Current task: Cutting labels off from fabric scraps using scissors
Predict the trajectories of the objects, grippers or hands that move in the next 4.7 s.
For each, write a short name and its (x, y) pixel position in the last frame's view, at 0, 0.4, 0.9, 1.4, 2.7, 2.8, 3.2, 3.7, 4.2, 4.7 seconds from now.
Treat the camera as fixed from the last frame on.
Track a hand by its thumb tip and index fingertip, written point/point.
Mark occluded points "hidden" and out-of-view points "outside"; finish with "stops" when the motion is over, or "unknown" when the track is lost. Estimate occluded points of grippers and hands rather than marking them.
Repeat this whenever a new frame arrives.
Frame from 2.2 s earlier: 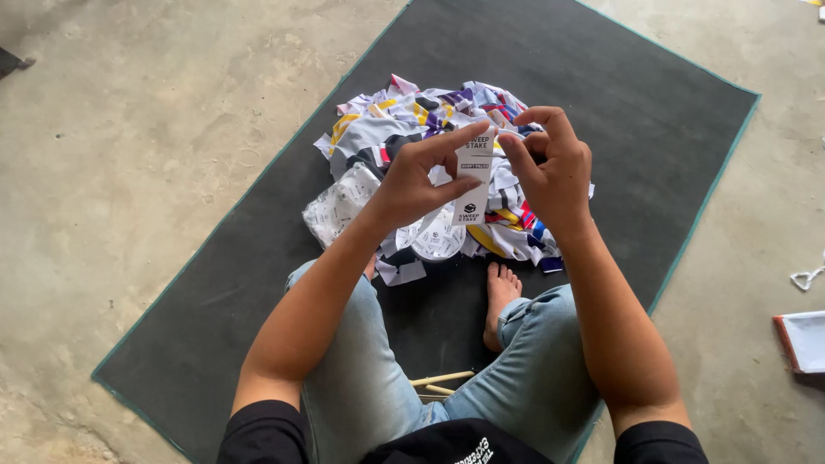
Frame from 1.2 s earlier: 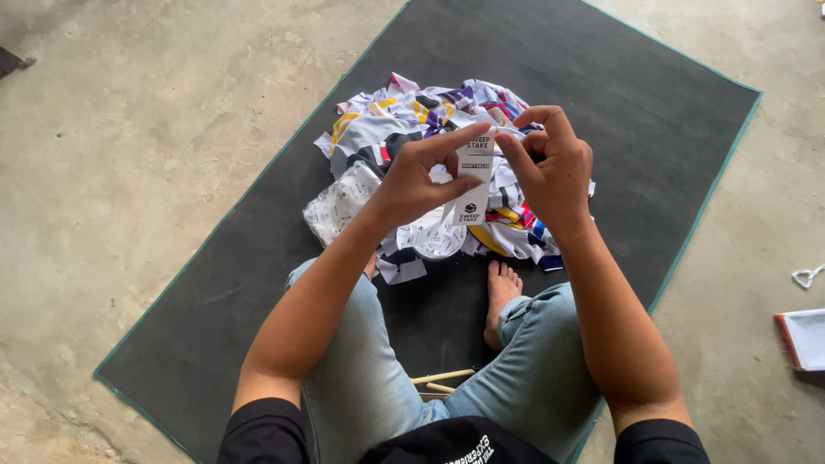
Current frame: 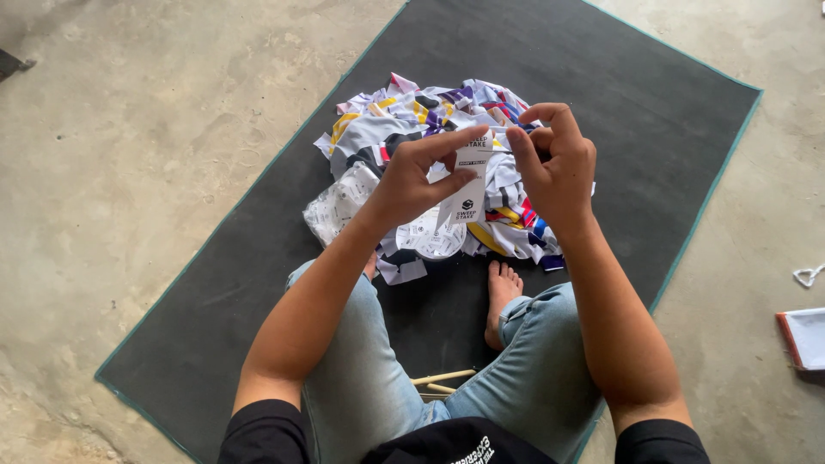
white printed label strip: (473, 150) (474, 162) (477, 152) (484, 158) (484, 156) (485, 157) (484, 157) (483, 147) (467, 116) (469, 124)
black thread snips: (531, 139) (520, 153) (512, 154) (509, 161) (506, 163) (506, 163) (504, 164) (507, 158) (510, 178) (504, 184)
single white printed label: hidden hidden hidden hidden hidden hidden hidden (476, 203) (470, 185) (465, 194)
left hand: (472, 175)/(481, 121) (467, 167)/(489, 142) (474, 176)/(491, 127) (481, 185)/(497, 131) (481, 188)/(495, 131) (481, 187)/(494, 130) (481, 187)/(495, 130) (480, 189)/(489, 123) (476, 172)/(484, 106) (479, 179)/(489, 112)
right hand: (515, 132)/(523, 122) (537, 140)/(523, 127) (545, 143)/(525, 132) (537, 148)/(521, 152) (535, 145)/(521, 154) (535, 147)/(520, 156) (533, 148)/(522, 155) (538, 145)/(522, 153) (503, 153)/(482, 144) (489, 160)/(482, 166)

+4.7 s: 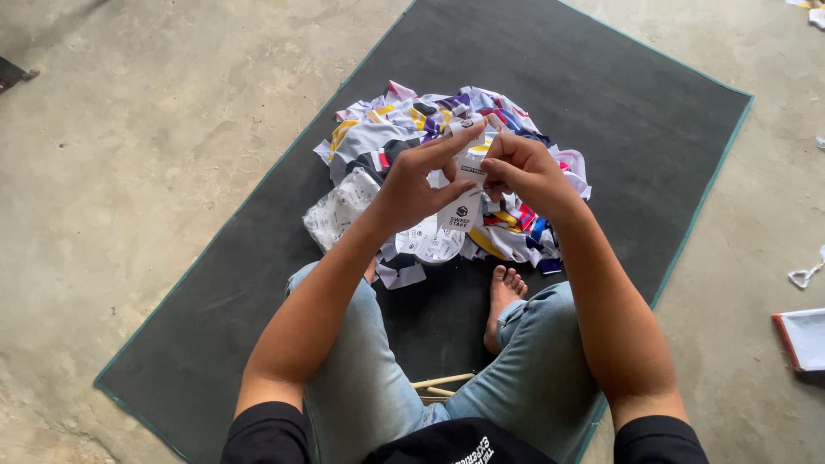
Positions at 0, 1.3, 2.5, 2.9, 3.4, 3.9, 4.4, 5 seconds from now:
white printed label strip: (465, 128) (421, 128) (419, 144) (420, 153) (368, 111) (278, 78) (329, 90) (418, 126)
black thread snips: (500, 187) (491, 157) hidden hidden hidden (456, 228) (461, 224) (463, 101)
single white printed label: (463, 196) (453, 154) hidden hidden hidden hidden hidden hidden
left hand: (476, 182)/(484, 116) (426, 175)/(420, 121) (410, 155)/(417, 136) (417, 160)/(425, 147) (400, 147)/(384, 109) (366, 123)/(304, 68) (386, 145)/(352, 86) (438, 201)/(429, 123)
right hand: (485, 163)/(479, 170) (479, 138)/(478, 147) (503, 167)/(505, 166) (495, 180)/(497, 180) (443, 212)/(446, 213) (462, 238)/(456, 239) (467, 222)/(465, 225) (434, 115)/(445, 126)

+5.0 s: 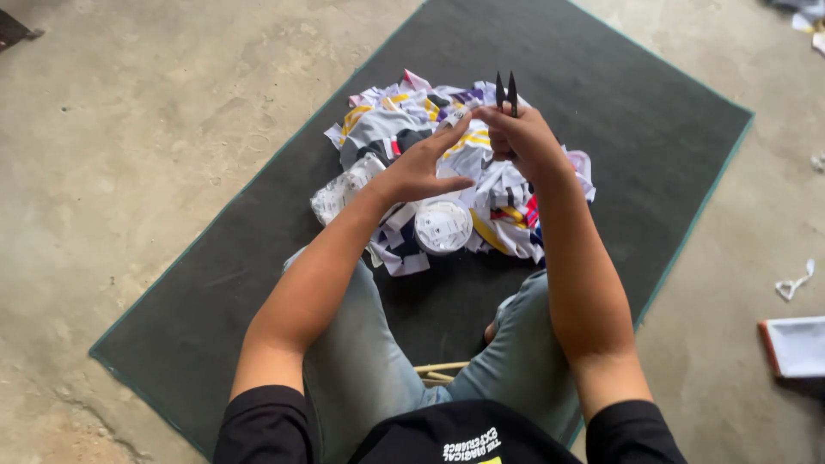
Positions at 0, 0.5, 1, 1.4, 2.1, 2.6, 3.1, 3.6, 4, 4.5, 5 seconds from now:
white printed label strip: (460, 116) (492, 128) (501, 148) (496, 148) (472, 145) (461, 157) (476, 178) (475, 153) (489, 143) (493, 141) (483, 150)
black thread snips: (507, 95) (537, 117) (538, 126) (527, 133) (513, 176) (505, 186) (519, 150) (520, 136) (548, 125) (556, 117) (521, 126)
left hand: (474, 191)/(472, 114) (513, 193)/(511, 122) (497, 167)/(510, 125) (487, 155)/(504, 122) (453, 120)/(460, 90) (452, 136)/(443, 99) (484, 179)/(494, 123) (481, 174)/(485, 114) (479, 173)/(476, 116) (489, 178)/(487, 119) (485, 177)/(479, 110)
right hand: (477, 106)/(486, 118) (506, 128)/(507, 133) (509, 139)/(512, 143) (501, 153)/(503, 153) (501, 196)/(495, 197) (489, 206)/(489, 203) (490, 168)/(488, 163) (489, 150)/(490, 146) (510, 136)/(510, 133) (519, 125)/(522, 128) (489, 139)/(493, 139)

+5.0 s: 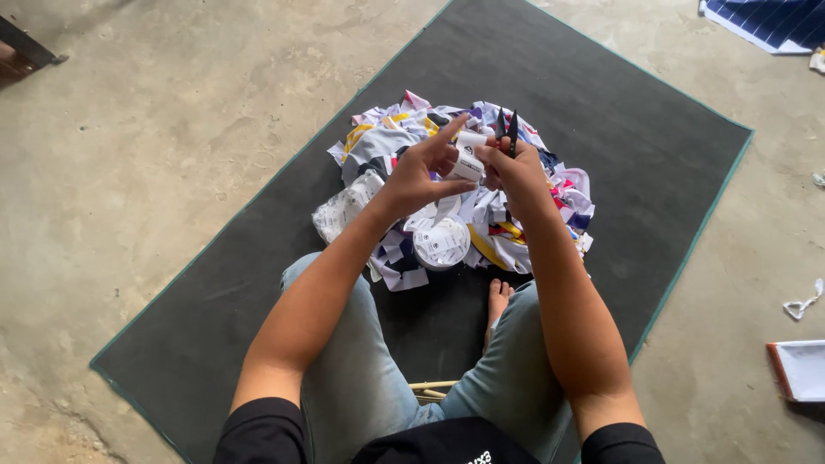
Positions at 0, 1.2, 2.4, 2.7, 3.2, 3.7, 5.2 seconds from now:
white printed label strip: (469, 157) (464, 158) (461, 168) (460, 169) (463, 164) (465, 165) (471, 175)
black thread snips: (507, 134) (509, 139) (503, 144) (501, 147) (500, 149) (498, 151) (507, 160)
left hand: (471, 184)/(464, 119) (462, 164)/(470, 140) (465, 154)/(470, 143) (464, 157)/(470, 146) (466, 157)/(470, 146) (466, 157)/(470, 146) (452, 154)/(460, 149)

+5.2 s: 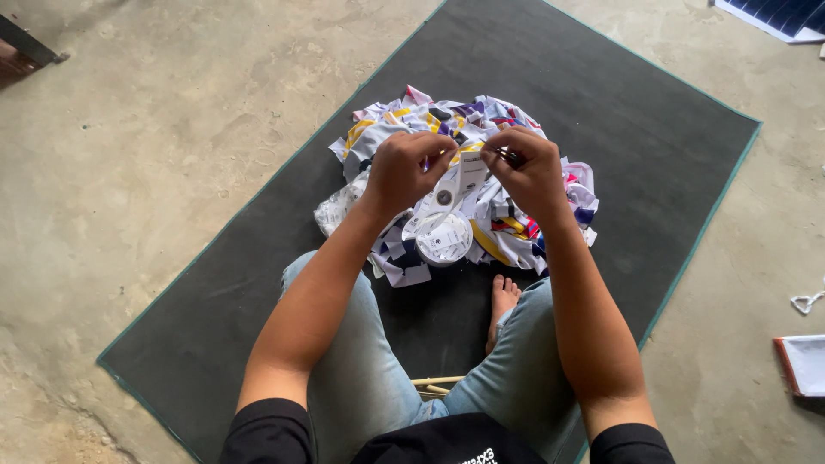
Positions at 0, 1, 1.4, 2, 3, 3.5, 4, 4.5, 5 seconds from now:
white printed label strip: (470, 171) (456, 174) (463, 174) (462, 175) (478, 159) (468, 173) (456, 172) (451, 162) (466, 181)
black thread snips: (508, 156) (501, 155) (509, 141) (504, 145) (513, 136) (503, 157) (518, 144) (518, 142) (534, 154)
left hand: (452, 150)/(459, 145) (460, 145)/(456, 122) (464, 159)/(463, 122) (459, 156)/(470, 126) (477, 150)/(485, 112) (462, 162)/(471, 123) (456, 156)/(465, 123) (446, 149)/(448, 113) (473, 174)/(482, 131)
right hand: (485, 152)/(480, 149) (472, 150)/(471, 141) (474, 152)/(478, 131) (480, 155)/(484, 135) (488, 141)/(491, 150) (478, 160)/(477, 161) (508, 157)/(503, 156) (540, 125)/(506, 164) (546, 128)/(528, 159)

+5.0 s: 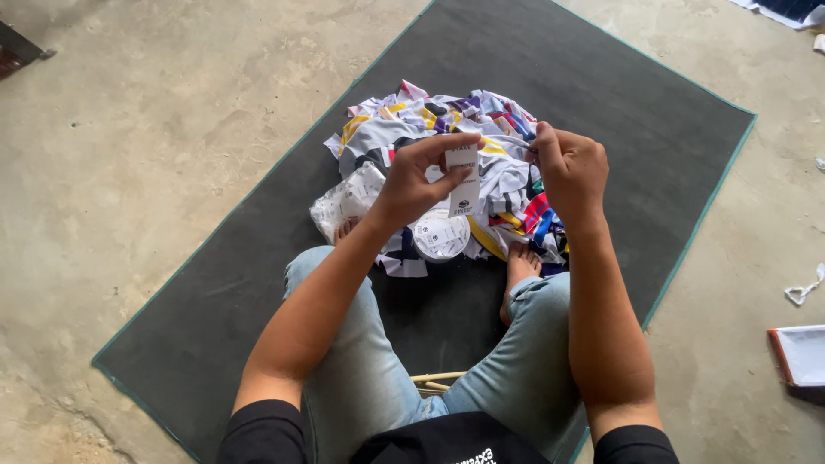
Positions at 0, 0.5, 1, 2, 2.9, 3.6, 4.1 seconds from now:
black thread snips: (531, 151) (511, 164) hidden hidden hidden hidden hidden
left hand: (470, 171)/(478, 128) (469, 175)/(479, 125) (475, 188)/(489, 138) stops
right hand: (542, 124)/(524, 155) (528, 131)/(507, 140) (500, 142)/(493, 174) (500, 140)/(497, 180) (498, 145)/(500, 182) stops

